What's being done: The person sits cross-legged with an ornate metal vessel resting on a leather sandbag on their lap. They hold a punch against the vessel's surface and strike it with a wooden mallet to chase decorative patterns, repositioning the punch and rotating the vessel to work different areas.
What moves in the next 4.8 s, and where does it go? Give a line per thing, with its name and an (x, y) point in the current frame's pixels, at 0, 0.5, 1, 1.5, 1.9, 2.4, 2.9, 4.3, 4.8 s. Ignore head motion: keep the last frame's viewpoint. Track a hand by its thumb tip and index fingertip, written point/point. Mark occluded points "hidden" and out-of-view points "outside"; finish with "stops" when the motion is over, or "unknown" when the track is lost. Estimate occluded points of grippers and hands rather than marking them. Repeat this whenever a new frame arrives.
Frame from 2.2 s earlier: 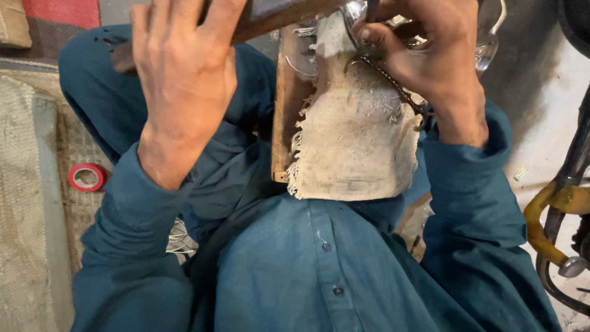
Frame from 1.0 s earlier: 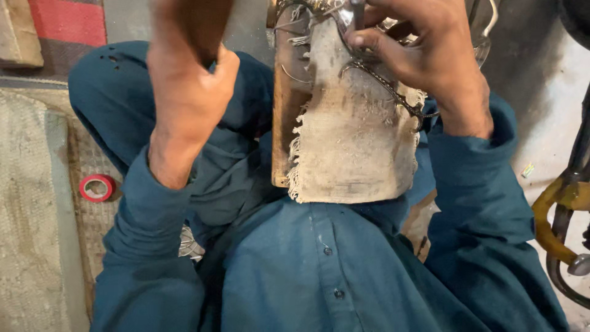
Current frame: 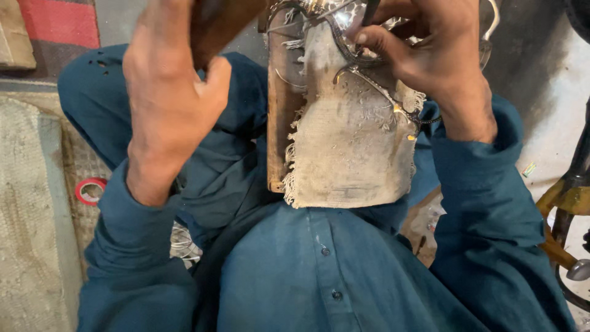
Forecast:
wooden mallet stick: (226, 20) (223, 16) (199, 6) (187, 6) (212, 13) (197, 19) (241, 7) outside outside
dark metal punch: (370, 13) (365, 16) (373, 7) (368, 6) (364, 15) (387, 9) (383, 12) (382, 5) (381, 7)
left hand: (209, 60)/outside (203, 53)/outside (211, 37)/outside (202, 34)/outside (207, 44)/outside (209, 49)/outside (210, 48)/outside (196, 20)/outside (196, 24)/outside
right hand: (368, 35)/(379, 14) (365, 38)/(369, 24) (369, 33)/(376, 7) (364, 28)/(375, 10) (364, 32)/(371, 17) (385, 21)/(389, 13) (377, 31)/(386, 9) (369, 29)/(384, 17) (378, 31)/(387, 5)

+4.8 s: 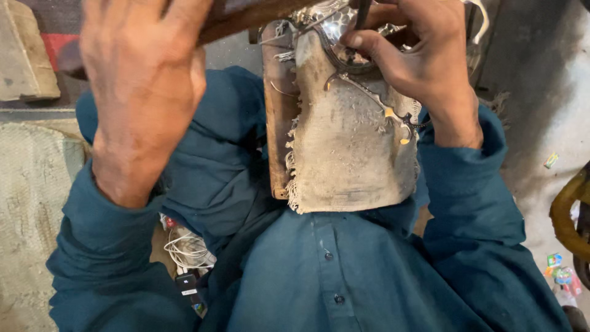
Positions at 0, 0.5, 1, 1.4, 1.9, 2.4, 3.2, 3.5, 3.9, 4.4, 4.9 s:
wooden mallet stick: (235, 16) (219, 32) (227, 30) (199, 63) (219, 94) (188, 137) (221, 50) (260, 4) outside outside outside
dark metal punch: (363, 14) (365, 17) (354, 21) hidden hidden hidden (384, 4) (381, 4) stops
left hand: (188, 50)/(197, 0) (201, 70)/(189, 6) (203, 63)/outside (216, 123)/(198, 86) (237, 152)/(222, 117) (287, 141)/(263, 124) (255, 118)/(232, 85) (214, 53)/outside (205, 26)/outside (202, 15)/outside (186, 7)/outside
right hand: (364, 37)/(369, 12) (361, 30)/(369, 19) (358, 47)/(361, 36) (340, 217)/(317, 165) (345, 319)/(320, 306) outside/(353, 330) (372, 33)/outside (365, 32)/outside (364, 31)/outside (364, 32)/outside (365, 29)/outside

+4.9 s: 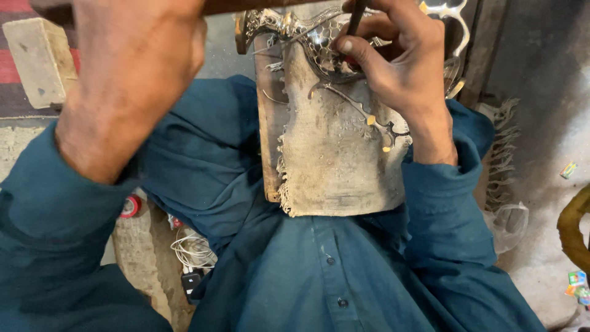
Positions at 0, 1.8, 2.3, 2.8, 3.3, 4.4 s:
wooden mallet stick: (230, 6) hidden hidden outside (200, 4) (216, 57)
dark metal punch: (356, 18) (359, 20) (359, 19) (359, 18) (364, 22) (351, 42)
left hand: (176, 25)/(187, 9) (182, 14)/(181, 12) unknown
right hand: (347, 40)/(352, 6) (349, 39)/(361, 7) (347, 41)/(357, 4) (349, 38)/(361, 2) (357, 32)/(367, 12) (355, 49)/(361, 38)

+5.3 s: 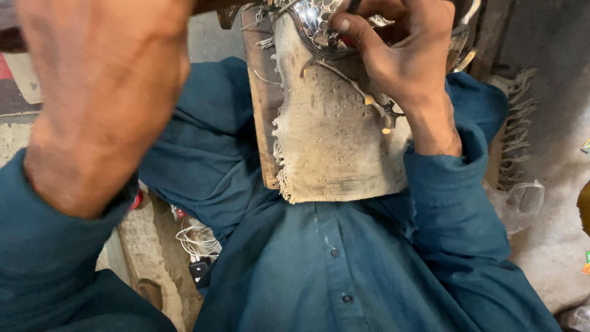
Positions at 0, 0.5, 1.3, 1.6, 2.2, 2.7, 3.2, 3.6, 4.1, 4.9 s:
wooden mallet stick: (212, 5) (191, 0) (180, 3) outside outside outside outside outside outside outside
dark metal punch: (352, 7) (351, 7) (349, 11) (346, 11) (337, 9) (349, 10) stops
left hand: (150, 51)/(152, 25) (152, 34)/(152, 15) (153, 27)/(151, 15) (146, 26)/(163, 6) (127, 19)/outside (145, 34)/(140, 13) (153, 29)/outside (149, 23)/outside (134, 9)/outside (156, 31)/(166, 9)
right hand: (347, 18)/(355, 4) (345, 20)/(355, 2) (345, 26)/(350, 13) (345, 29)/(350, 22) (346, 20)/(350, 11) (345, 22)/(355, 10) (344, 24)/(351, 15) (344, 27)/(351, 13) (342, 23)/(353, 13) (342, 21)/outside

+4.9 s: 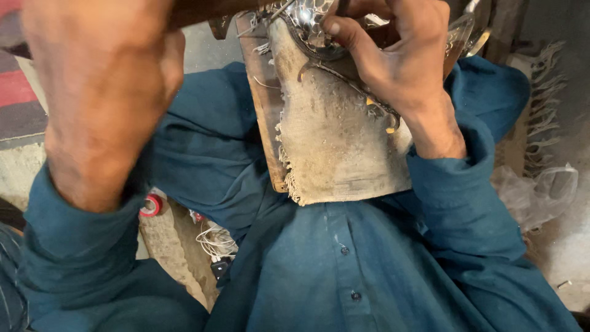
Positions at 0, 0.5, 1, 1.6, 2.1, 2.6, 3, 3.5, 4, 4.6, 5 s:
wooden mallet stick: (207, 9) (175, 13) (175, 16) (259, 150) (253, 159) (253, 159) (253, 159) (253, 159) (244, 161) (163, 101) (163, 82)
dark metal punch: (341, 7) (341, 7) (359, 1) outside outside (450, 113) outside outside outside (295, 15) (293, 15)
ornate metal vessel: (315, 23) (315, 23) (315, 23) (315, 23) (327, 23) (316, 36) (322, 47) stops
thin tie cord: (281, 10) (281, 10) (281, 10) (281, 10) (281, 10) (281, 10) outside outside (303, 18) stops
left hand: (153, 53)/(160, 32) (143, 49)/(145, 21) (149, 66)/(144, 8) (249, 177)/(245, 140) outside outside (250, 24)/(240, 23) (257, 63)/(247, 54) (253, 187)/(240, 168) (203, 130)/(152, 87) (183, 103)/(156, 60)
right hand: (336, 22)/outside (337, 23)/(343, 8) (366, 12)/outside outside (476, 30)/(489, 5) (447, 120)/(456, 97) outside outside (307, 27)/outside (295, 28)/(302, 17) (296, 26)/(298, 10)

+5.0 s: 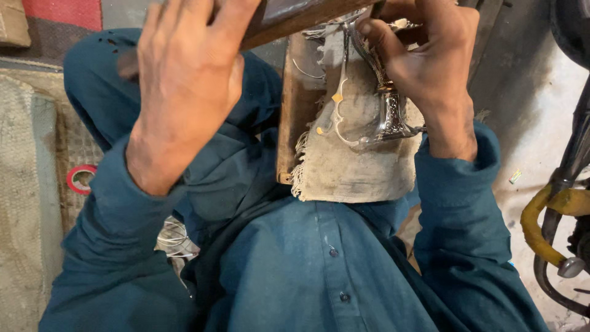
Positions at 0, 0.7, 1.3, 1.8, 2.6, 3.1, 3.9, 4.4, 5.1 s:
wooden mallet stick: (286, 18) (255, 9) (257, 8) (259, 7) (236, 4) (217, 3) (262, 3) (269, 27) (282, 21)
dark metal punch: (376, 10) (374, 7) (371, 6) (372, 4) (372, 6) (372, 5) (377, 7) (391, 18) (385, 18)
left hand: (231, 59)/outside (220, 41)/(226, 1) (215, 35)/outside (216, 29)/outside (214, 30)/outside (217, 17)/outside (207, 36)/outside (245, 65)/outside (247, 33)/outside
right hand: (372, 22)/(387, 8) (370, 24)/(382, 7) (370, 24)/outside (372, 23)/outside (372, 26)/(383, 8) (369, 22)/(379, 6) (376, 27)/(387, 15) (379, 32)/outside (377, 32)/(391, 10)

